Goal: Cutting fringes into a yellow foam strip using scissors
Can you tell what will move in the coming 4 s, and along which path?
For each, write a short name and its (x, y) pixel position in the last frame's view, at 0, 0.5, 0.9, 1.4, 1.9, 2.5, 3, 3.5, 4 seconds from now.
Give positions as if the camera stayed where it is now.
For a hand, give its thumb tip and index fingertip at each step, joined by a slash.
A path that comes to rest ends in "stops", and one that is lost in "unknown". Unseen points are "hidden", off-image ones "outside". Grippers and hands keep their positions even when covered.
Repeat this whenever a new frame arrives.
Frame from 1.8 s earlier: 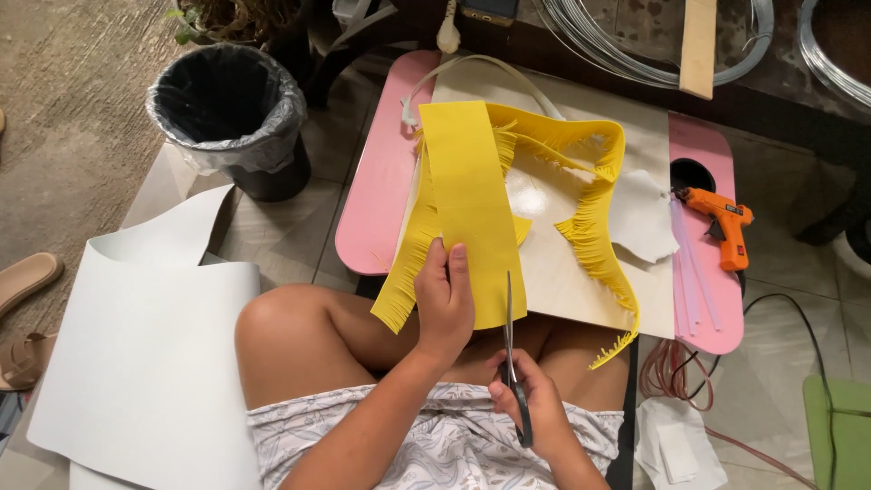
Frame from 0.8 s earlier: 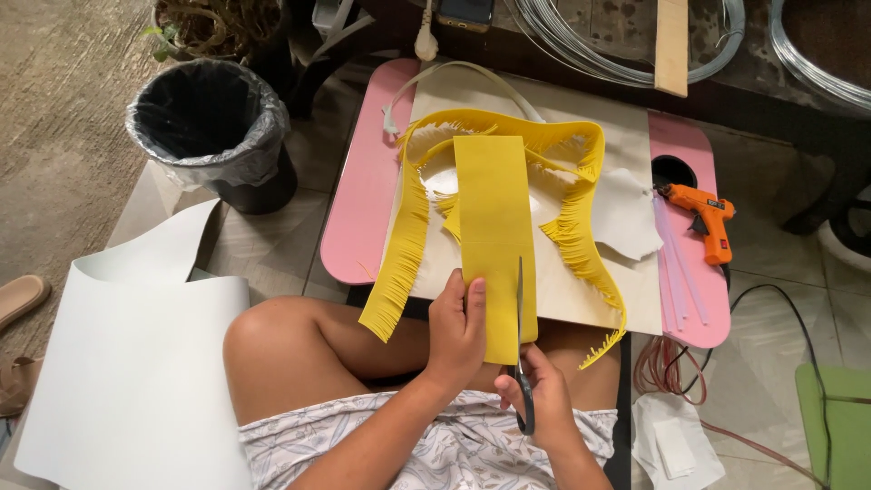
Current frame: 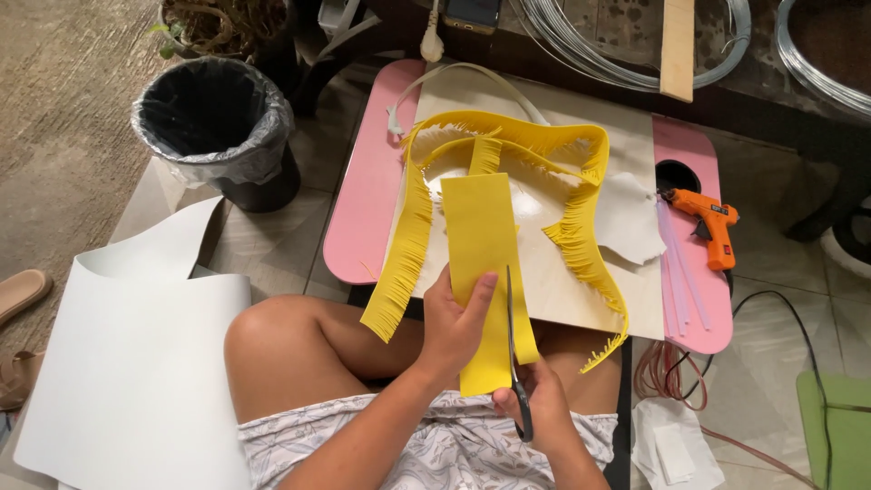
wide yellow foam strip: (485, 279) (497, 293) (495, 290) (481, 308) (494, 347) (494, 352) (499, 338) (487, 297) (471, 320)
black-handled scissors: (513, 358) (522, 358) (521, 351) (510, 358) (523, 359) (523, 350) (528, 320) (571, 280) (575, 251)
thin yellow foam offcut: hidden (531, 337) (528, 336) (511, 349) (500, 379) (495, 385) (527, 351) (565, 280) (489, 229)
left hand: (493, 280)/(489, 275) (507, 299)/(503, 297) (507, 299)/(502, 298) (479, 277)/(478, 276) (503, 316)/(500, 313) (502, 314)/(501, 314) (507, 291)/(506, 286) (465, 251)/(465, 233) (463, 272)/(467, 266)
right hand: (494, 390)/(502, 357) (498, 382)/(505, 376) (496, 382)/(510, 387) (489, 391)/(512, 399) (499, 384)/(505, 340) (496, 380)/(510, 377) (504, 349)/(518, 326) (569, 292)/(551, 312) (550, 267)/(578, 251)

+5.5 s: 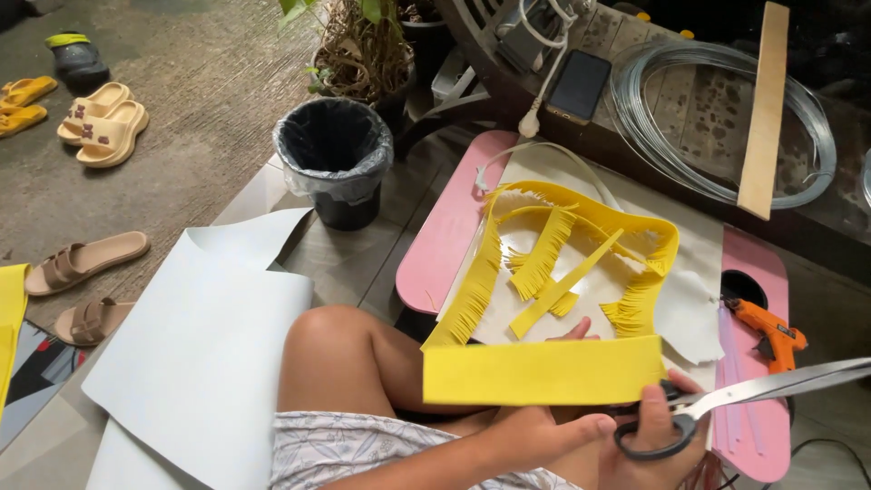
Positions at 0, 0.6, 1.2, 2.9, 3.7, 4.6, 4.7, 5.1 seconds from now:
wide yellow foam strip: (542, 373) (453, 330) (452, 317) (441, 386) (470, 352) stops
black-handled scissors: (705, 403) (575, 379) (577, 389) (552, 447) (557, 423) (568, 422) stops
left hand: (605, 424)/(606, 349) (530, 330)/(534, 305) (524, 319)/(517, 310) (506, 381)/(503, 374) (548, 356)/(543, 351) (556, 361)/(552, 358) (558, 363)/(552, 357) (559, 365)/(557, 363)
right hand: (653, 394)/(671, 377) (533, 422)/(568, 384) (552, 424)/(556, 398) (529, 487)/(533, 460) (551, 452)/(535, 413) (553, 453)/(545, 412) (553, 454)/(545, 413) (544, 444)/(546, 419)

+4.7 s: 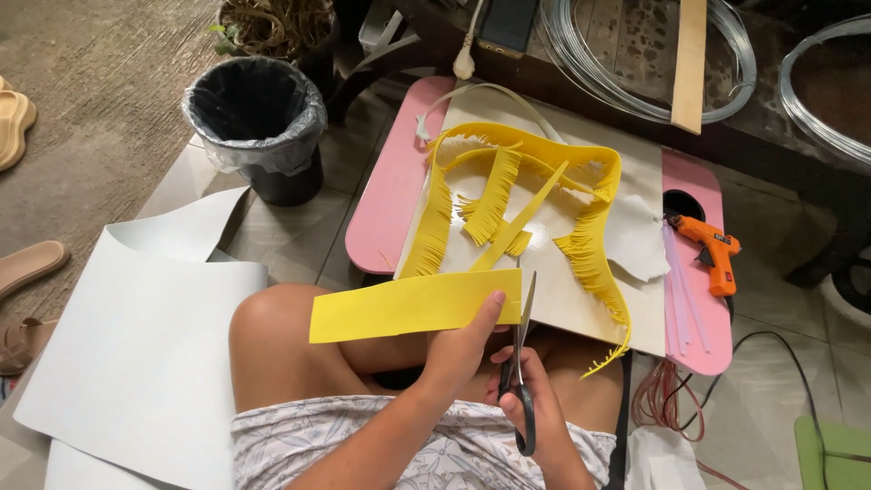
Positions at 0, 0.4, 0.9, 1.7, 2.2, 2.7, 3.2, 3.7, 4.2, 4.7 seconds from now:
right hand: (504, 393)/(496, 355) (495, 385)/(497, 360) (492, 386)/(500, 369) (507, 396)/(496, 363) (496, 388)/(499, 363) (497, 386)/(502, 370) (495, 392)/(497, 362) (496, 388)/(504, 371) stops

